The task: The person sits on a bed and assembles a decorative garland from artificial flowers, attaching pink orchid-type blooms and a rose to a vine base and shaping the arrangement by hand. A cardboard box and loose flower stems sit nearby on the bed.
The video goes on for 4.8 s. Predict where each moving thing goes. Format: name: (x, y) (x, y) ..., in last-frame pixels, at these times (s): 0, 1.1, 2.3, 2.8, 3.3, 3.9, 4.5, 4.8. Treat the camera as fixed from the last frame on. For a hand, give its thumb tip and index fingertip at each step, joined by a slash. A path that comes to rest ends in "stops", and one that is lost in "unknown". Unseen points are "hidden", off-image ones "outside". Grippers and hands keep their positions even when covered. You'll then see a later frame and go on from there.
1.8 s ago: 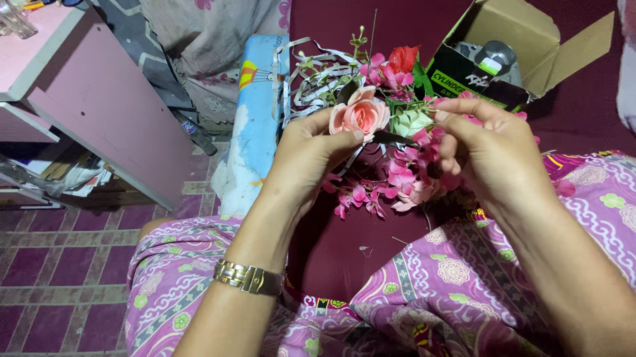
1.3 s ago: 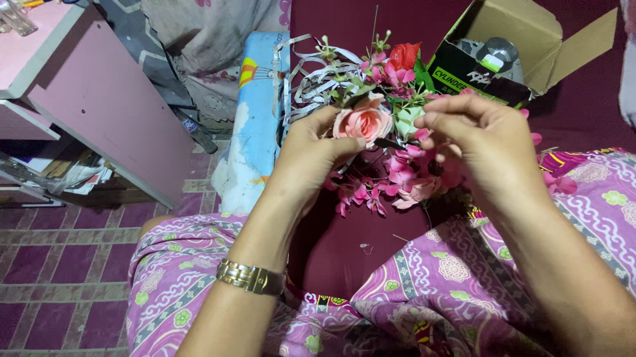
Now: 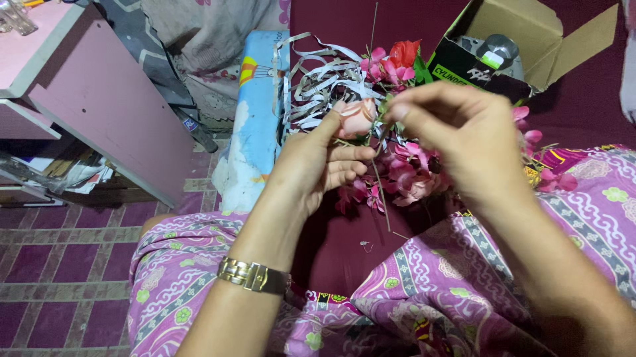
pale pink artificial rose with leafy stem: (362, 123) (372, 115) (332, 95) (338, 93) (337, 98) (334, 103) (347, 106) (348, 108)
left hand: (336, 105)/(360, 132) (358, 136)/(375, 146) (369, 139)/(374, 136) (379, 140)/(380, 136) (378, 144)/(379, 141) (370, 148)/(367, 147) (373, 156)/(366, 156) (375, 157)/(368, 155)
right hand: (401, 113)/(397, 105) (404, 127)/(405, 123) (400, 154)/(384, 161) (398, 157)/(395, 170) (394, 156)/(392, 171) (388, 165)/(386, 161) (381, 176)/(390, 167) (386, 175)/(397, 172)

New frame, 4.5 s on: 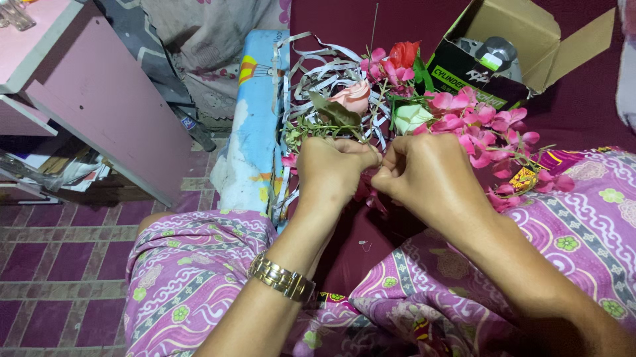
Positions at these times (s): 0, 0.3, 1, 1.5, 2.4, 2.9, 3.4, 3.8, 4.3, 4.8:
pale pink artificial rose with leafy stem: (348, 106) (348, 108) (331, 111) (353, 116) (361, 123) (376, 117) (388, 115) (378, 111) (377, 105) (389, 102)
left hand: (373, 156)/(366, 156) (375, 156)/(368, 155) (352, 151)/(349, 162) (369, 165)/(357, 173) (363, 166)/(348, 178) (368, 166)/(359, 169) (379, 157)/(379, 171) (359, 127)/(336, 128) (373, 134)/(363, 140) (377, 141)/(374, 124)
right hand: (381, 175)/(390, 167) (386, 175)/(397, 171) (435, 115)/(438, 142) (372, 152)/(366, 125) (384, 131)/(384, 126) (380, 133)/(384, 136) (408, 119)/(398, 128) (393, 124)/(389, 128) (391, 124)/(386, 128) (403, 120)/(400, 121)

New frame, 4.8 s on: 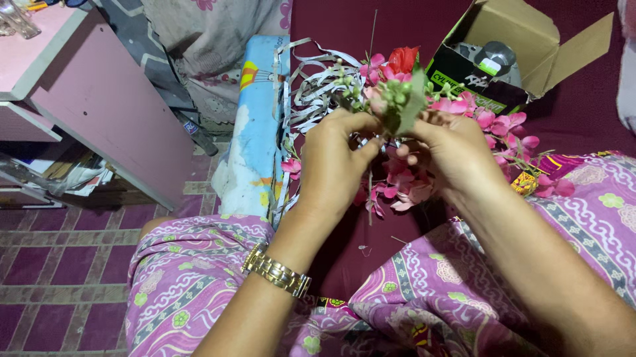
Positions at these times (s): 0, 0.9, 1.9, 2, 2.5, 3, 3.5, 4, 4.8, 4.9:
pale pink artificial rose with leafy stem: (390, 103) (372, 98) (388, 109) (386, 109) (384, 113) (375, 106) (367, 110) (371, 123) (382, 147) (384, 148)
left hand: (378, 142)/(375, 125) (367, 122)/(369, 129) (382, 138)/(377, 133) (377, 137)/(373, 132) (370, 144)/(369, 137) (373, 125)/(368, 123) (370, 106)/(365, 112) (367, 113)/(362, 125) (371, 132)/(374, 141) (371, 134)/(370, 135)
right hand: (404, 122)/(401, 122) (412, 120)/(403, 119) (412, 116)/(407, 118) (423, 115)/(418, 116) (431, 113)/(427, 112) (400, 133)/(388, 122) (396, 120)/(389, 116) (386, 132)/(383, 114) (393, 128)/(392, 126) (393, 126)/(391, 126)

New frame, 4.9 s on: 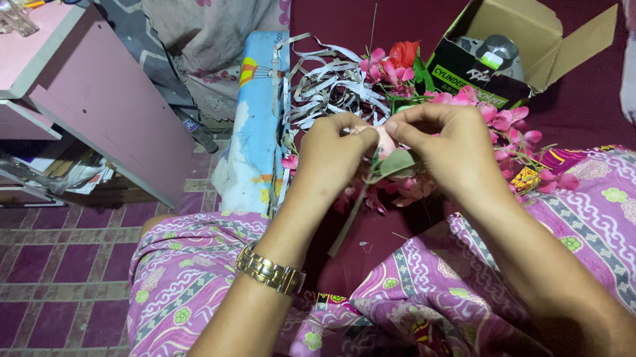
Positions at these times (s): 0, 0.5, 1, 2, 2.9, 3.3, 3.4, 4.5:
pale pink artificial rose with leafy stem: (383, 147) (375, 141) (373, 139) (379, 144) (375, 132) (391, 98) (396, 102) (395, 119)
left hand: (370, 133)/(368, 135) (364, 119)/(367, 126) (365, 113)/(372, 122) (373, 122)/(370, 122) (364, 113)/(365, 109) (353, 98)/(368, 133) (369, 104)/(383, 125) (369, 116)/(380, 125)
right hand: (392, 125)/(390, 125) (391, 117)/(398, 103) (391, 124)/(391, 116) (399, 130)/(397, 124) (393, 132)/(390, 123) (415, 126)/(416, 113) (407, 132)/(406, 122) (419, 116)/(407, 120)

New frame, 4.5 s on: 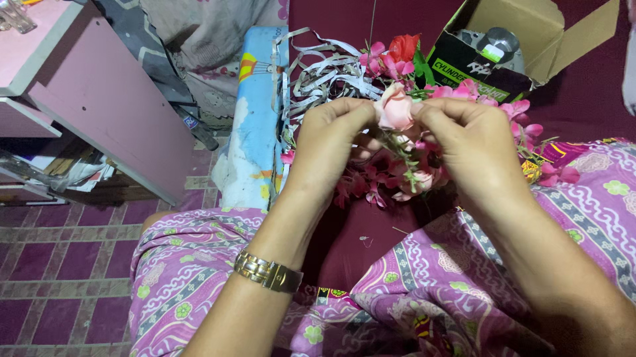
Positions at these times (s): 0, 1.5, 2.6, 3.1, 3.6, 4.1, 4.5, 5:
pale pink artificial rose with leafy stem: (396, 113) (384, 135) (401, 127) (398, 127) (400, 135) (402, 145) stops
left hand: (369, 110)/(380, 119) (369, 124)/(373, 140) (405, 153)/(386, 152) (402, 155)/(382, 154) (402, 155)/(388, 137) (393, 155)/(387, 150) (391, 158)/(380, 152) (395, 148)/(382, 142)
right hand: (421, 110)/(408, 114) (403, 134)/(404, 136) (409, 135)/(400, 151) (409, 140)/(403, 155) (410, 136)/(408, 156) (409, 142)/(402, 156) (412, 141)/(397, 153) (412, 135)/(398, 156)

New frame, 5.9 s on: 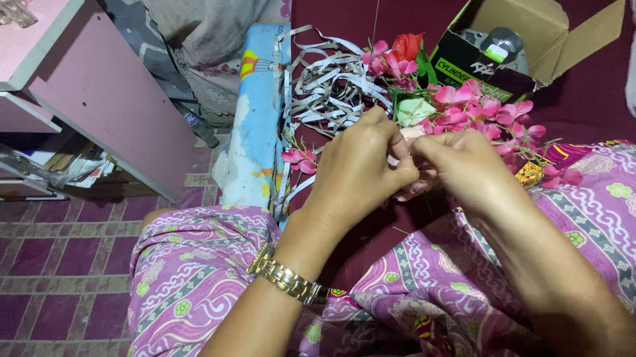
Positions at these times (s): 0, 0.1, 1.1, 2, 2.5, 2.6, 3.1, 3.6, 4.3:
pale pink artificial rose with leafy stem: (411, 141) (412, 139) (409, 143) (408, 143) (408, 141) (408, 140) (423, 126) (418, 134) (407, 136)
left hand: (408, 170)/(393, 161) (409, 167)/(394, 158) (405, 156)/(399, 143) (407, 165)/(394, 161) (409, 164)/(394, 160) (407, 161)/(395, 160) (389, 129)/(387, 127) (407, 151)/(408, 137) (406, 159)/(396, 153)
right hand: (416, 144)/(409, 166) (418, 144)/(412, 167) (419, 142)/(405, 159) (415, 147)/(404, 162) (413, 148)/(401, 163) (414, 148)/(400, 162) (437, 124)/(423, 140) (426, 134)/(409, 151) (419, 140)/(406, 156)

